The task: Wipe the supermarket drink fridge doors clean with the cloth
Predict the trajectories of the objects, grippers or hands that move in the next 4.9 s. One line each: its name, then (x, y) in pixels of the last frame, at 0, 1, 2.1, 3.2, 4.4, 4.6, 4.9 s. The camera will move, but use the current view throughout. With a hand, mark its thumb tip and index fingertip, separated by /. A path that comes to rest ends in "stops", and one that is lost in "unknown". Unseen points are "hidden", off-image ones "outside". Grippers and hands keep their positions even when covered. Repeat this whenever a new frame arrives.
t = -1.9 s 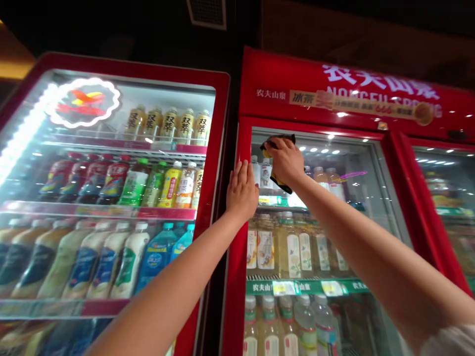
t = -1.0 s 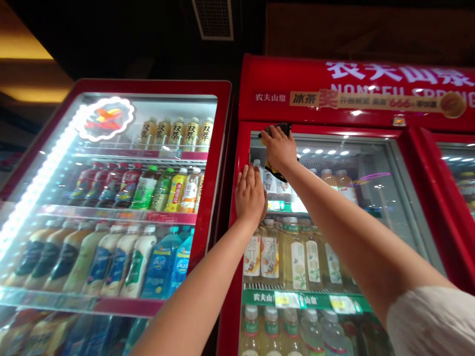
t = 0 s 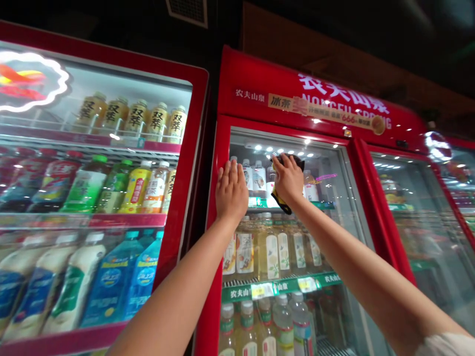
dark gray and yellow cloth: (286, 182) (326, 189) (342, 181) (347, 187) (353, 202) (349, 185) (336, 177)
left hand: (241, 183)/(241, 163) (296, 188)/(296, 172) (329, 182)/(325, 167) (336, 189)/(339, 177) (331, 205)/(332, 192) (327, 205)/(328, 192) (323, 208)/(324, 194)
right hand: (275, 170)/(267, 157) (315, 177)/(306, 165) (337, 171)/(328, 160) (349, 172)/(344, 162) (342, 192)/(333, 183) (342, 172)/(337, 164) (328, 170)/(325, 157)

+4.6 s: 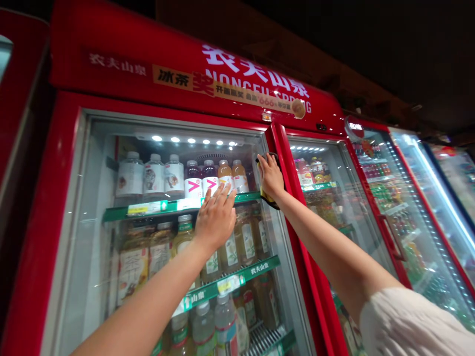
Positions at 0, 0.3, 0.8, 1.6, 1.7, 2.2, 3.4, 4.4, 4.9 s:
dark gray and yellow cloth: (269, 179) (254, 172) (251, 175) (262, 173) (260, 172) (243, 182) (196, 192) (166, 199) (140, 201)
left hand: (233, 209)/(237, 192) (229, 212)/(234, 195) (224, 212)/(229, 195) (212, 199)/(216, 182) (212, 199)/(216, 182) (191, 206)/(192, 185) (144, 242)/(148, 210) (102, 276)/(97, 237) (83, 290)/(70, 249)
right hand: (260, 167)/(257, 157) (245, 166)/(241, 151) (242, 168)/(237, 159) (249, 164)/(246, 155) (245, 161)/(243, 152) (229, 175)/(224, 165) (175, 188)/(170, 175) (142, 191)/(137, 177) (119, 195)/(109, 178)

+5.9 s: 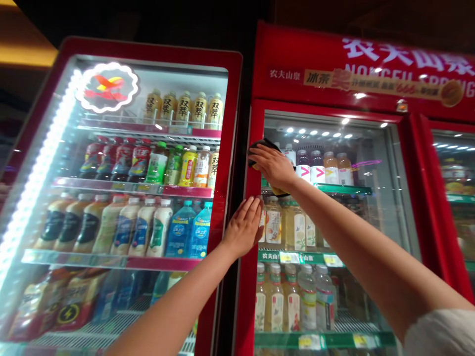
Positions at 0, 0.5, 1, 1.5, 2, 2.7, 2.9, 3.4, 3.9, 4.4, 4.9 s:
dark gray and yellow cloth: (270, 166) (267, 185) (269, 184) (264, 181) (275, 182) (309, 190) (297, 202) (328, 204) (349, 201) (371, 198) (384, 194)
left hand: (262, 225)/(263, 203) (253, 216)/(254, 190) (283, 186)/(272, 163) (278, 183)/(271, 165) (291, 185)/(286, 168) (319, 193)/(322, 175) (306, 201)/(310, 184) (335, 204)/(342, 189) (361, 209)/(364, 191) (381, 205)/(386, 190) (396, 203)/(400, 188)
right hand: (257, 166)/(247, 159) (255, 186)/(244, 170) (300, 164)/(287, 166) (326, 200)/(315, 202) (347, 200)/(335, 201) (358, 198)/(346, 191) (357, 205)/(345, 198) (379, 212)/(362, 205) (397, 217)/(379, 210) (414, 220)/(396, 215) (429, 219)/(417, 218)

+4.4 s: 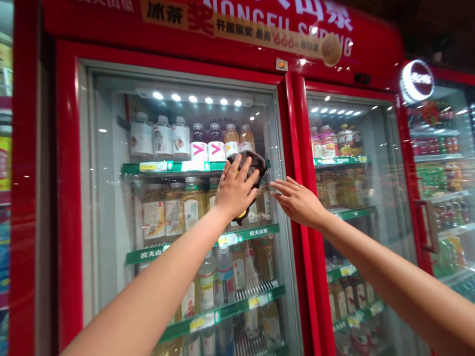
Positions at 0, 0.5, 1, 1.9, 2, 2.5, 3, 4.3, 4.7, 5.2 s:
dark gray and yellow cloth: (243, 184) (260, 177) (270, 175) (286, 146) (286, 143) (294, 201) (300, 253) (276, 170) (282, 225) (274, 208)
left hand: (253, 190)/(257, 173) (270, 185)/(274, 168) (281, 180)/(285, 167) (294, 147)/(300, 134) (294, 145)/(299, 132) (301, 206)/(309, 192) (304, 261)/(317, 246) (285, 170)/(290, 156) (292, 232)/(299, 218) (280, 210)/(288, 196)
right hand: (280, 200)/(270, 197) (292, 197)/(287, 197) (307, 207)/(294, 202) (311, 187)/(299, 180) (312, 190)/(301, 183) (328, 215)/(310, 202) (331, 256)/(311, 241) (312, 201)/(296, 187) (318, 222)/(302, 209) (311, 222)/(296, 209)

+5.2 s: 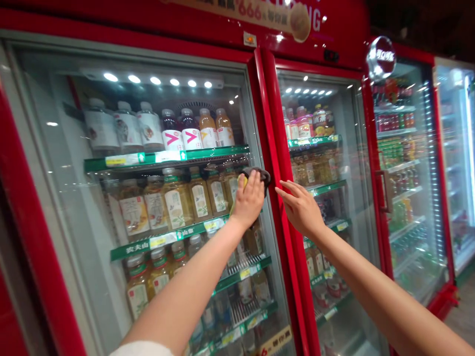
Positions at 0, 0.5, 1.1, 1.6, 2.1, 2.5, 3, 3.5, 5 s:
dark gray and yellow cloth: (253, 191) (237, 205) (201, 187) (174, 209) (126, 221) (113, 233) (72, 261) (60, 273) (98, 277)
left hand: (258, 192)/(265, 178) (244, 209)/(246, 188) (211, 193)/(213, 172) (186, 215)/(189, 192) (149, 225)/(145, 199) (132, 240)/(130, 213) (90, 264)/(90, 233) (82, 269)/(64, 243) (117, 276)/(111, 249)
right hand: (285, 199)/(271, 190) (269, 195)/(256, 187) (249, 205)/(232, 197) (233, 214)/(218, 206) (210, 230)/(192, 224) (178, 240)/(158, 234) (153, 252)/(134, 246) (137, 263)/(117, 257) (172, 281)/(158, 268)

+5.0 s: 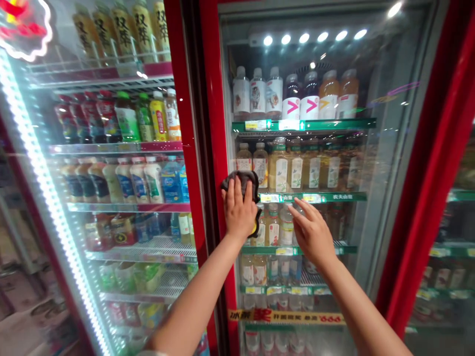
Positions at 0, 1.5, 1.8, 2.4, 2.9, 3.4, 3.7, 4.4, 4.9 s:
dark gray and yellow cloth: (243, 201) (288, 195) (314, 186) (345, 197) (354, 196) (371, 223) (377, 208) (377, 242) (366, 236)
left hand: (251, 205)/(251, 185) (296, 195)/(303, 177) (318, 191)/(329, 175) (345, 204)/(362, 188) (356, 205)/(375, 188) (374, 227)/(393, 216) (382, 218)/(399, 203) (379, 244)/(395, 239) (372, 240)/(387, 229)
right hand: (297, 222)/(285, 209) (365, 209)/(352, 195) (372, 213)/(359, 200) (400, 216)/(385, 202) (414, 225)/(398, 209) (423, 230)/(405, 213) (425, 231)/(407, 213) (438, 242)/(415, 223) (419, 237)/(403, 217)

